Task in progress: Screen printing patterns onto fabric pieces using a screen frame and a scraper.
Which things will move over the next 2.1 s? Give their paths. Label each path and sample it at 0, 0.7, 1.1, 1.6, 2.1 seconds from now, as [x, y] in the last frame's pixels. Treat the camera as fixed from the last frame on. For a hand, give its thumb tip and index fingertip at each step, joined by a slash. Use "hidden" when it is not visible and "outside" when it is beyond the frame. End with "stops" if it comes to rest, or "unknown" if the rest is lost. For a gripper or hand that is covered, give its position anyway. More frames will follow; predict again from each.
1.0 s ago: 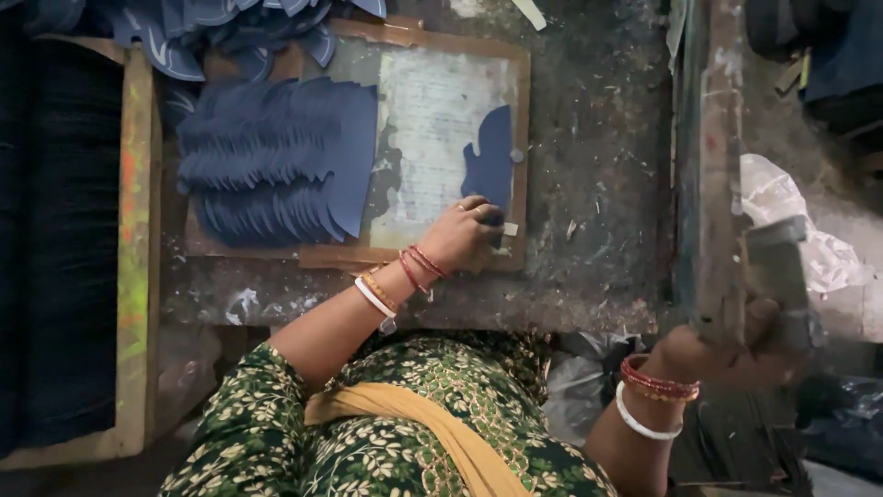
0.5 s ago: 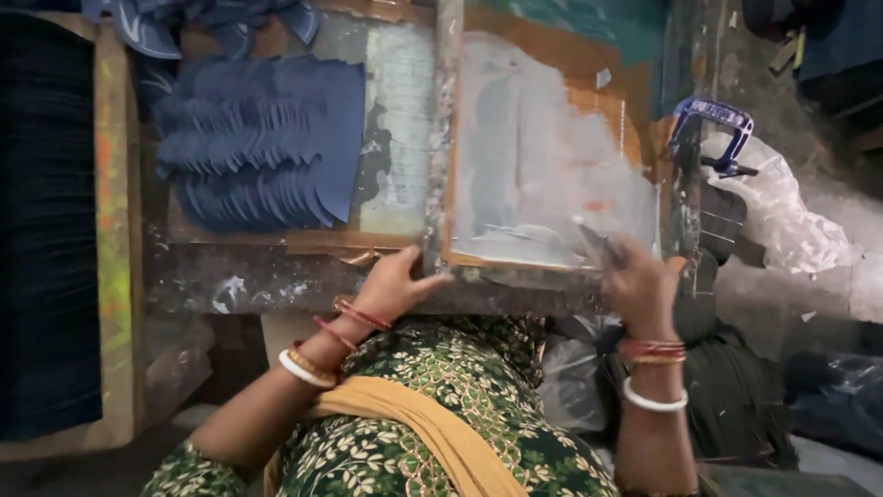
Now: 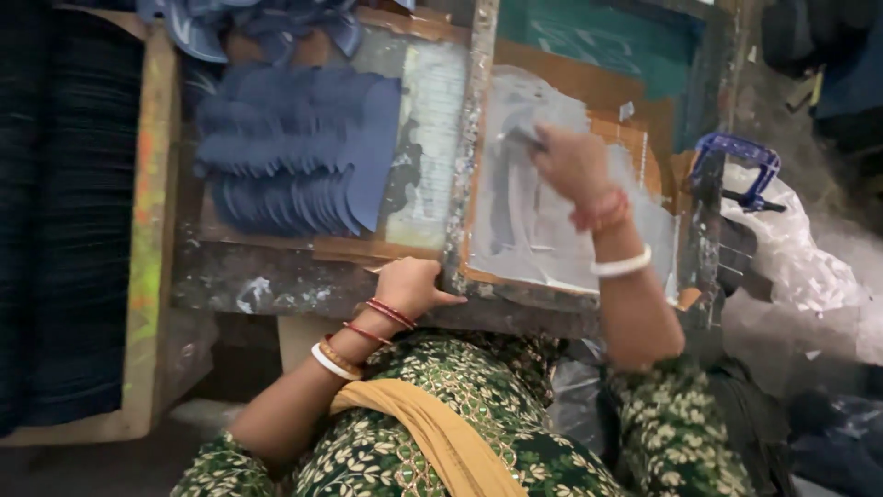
wooden screen printing frame: [586, 152] [591, 158] [636, 156] [738, 160] [746, 156]
ink scraper: [524, 141] [523, 271] [638, 296] [801, 323] [815, 316]
left hand: [462, 302]/[426, 284] [463, 303]/[429, 285] [505, 308]/[507, 282] [494, 169]/[487, 149] [339, 44]/[326, 36]
right hand: [533, 153]/[538, 143] [536, 289]/[521, 266] [629, 299]/[633, 287] [792, 344]/[814, 332] [799, 330]/[823, 326]

